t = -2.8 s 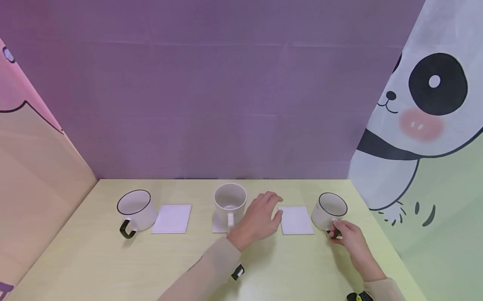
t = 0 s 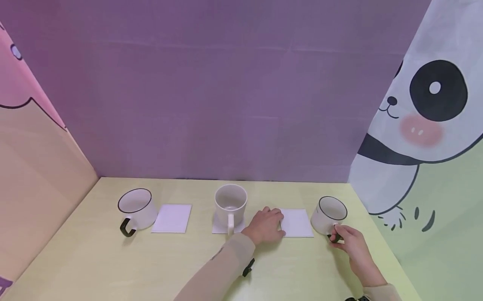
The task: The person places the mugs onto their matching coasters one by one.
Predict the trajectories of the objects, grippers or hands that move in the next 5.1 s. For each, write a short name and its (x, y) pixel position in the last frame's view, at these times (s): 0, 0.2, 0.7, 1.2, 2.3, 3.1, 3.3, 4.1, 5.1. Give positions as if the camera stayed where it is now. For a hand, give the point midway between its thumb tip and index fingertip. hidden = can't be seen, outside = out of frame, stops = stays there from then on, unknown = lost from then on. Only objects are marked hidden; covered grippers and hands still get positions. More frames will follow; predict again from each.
narrow white mug with black rim and handle: (329, 217) (329, 216) (329, 216) (331, 210) (324, 207) (314, 206) (312, 206) (303, 208) (300, 207)
right hand: (324, 227) (325, 226) (325, 224) (327, 221) (319, 219) (311, 218) (309, 218) (301, 218) (297, 215)

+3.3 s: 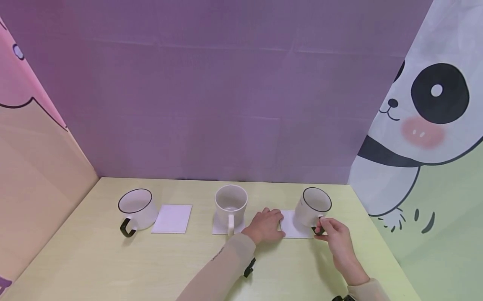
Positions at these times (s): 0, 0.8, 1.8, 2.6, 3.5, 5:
narrow white mug with black rim and handle: (312, 207) (303, 209) (300, 208) stops
right hand: (310, 219) (301, 219) (298, 216) (296, 219) stops

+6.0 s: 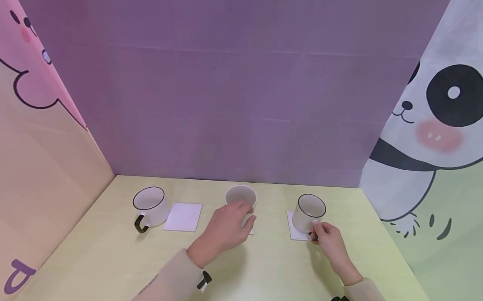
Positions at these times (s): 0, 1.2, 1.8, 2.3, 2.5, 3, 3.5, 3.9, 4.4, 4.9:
left hand: (246, 215) (200, 212) (175, 206) (153, 201) (145, 202) (135, 209) (141, 213) (144, 216) stops

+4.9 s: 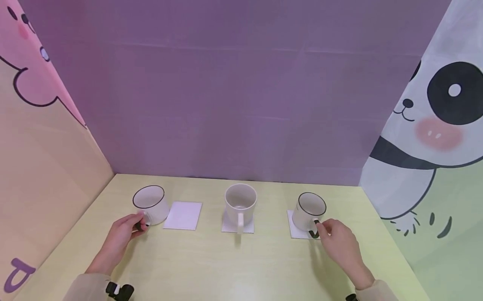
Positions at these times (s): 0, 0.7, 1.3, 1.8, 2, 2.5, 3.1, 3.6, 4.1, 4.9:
right hand: (310, 224) (276, 224) (253, 219) (240, 215) (234, 214) (219, 211) (204, 206) (198, 204) (196, 201) (189, 196)

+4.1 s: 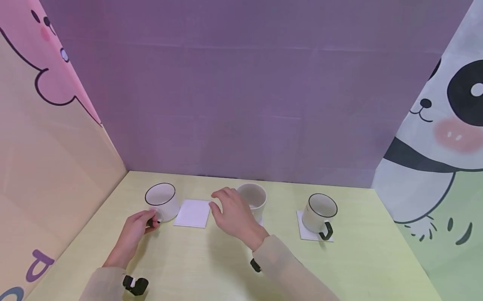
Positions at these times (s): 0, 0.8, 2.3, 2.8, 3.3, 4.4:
right hand: (206, 199) (199, 194) (197, 204) (199, 211) (201, 216) (200, 215)

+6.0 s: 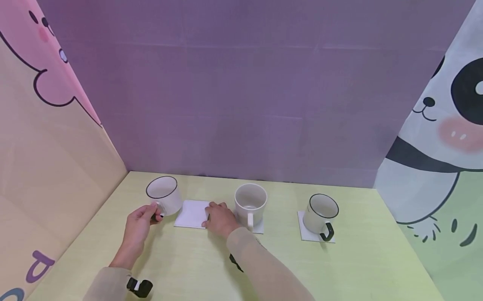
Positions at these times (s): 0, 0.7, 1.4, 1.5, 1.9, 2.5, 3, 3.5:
wide white mug with black rim and handle: (165, 196) (172, 197) (178, 197) (179, 197) (184, 198) (188, 201) stops
left hand: (155, 206) (162, 206) (168, 206) (169, 206) (173, 207) (177, 210) (180, 212) (180, 213)

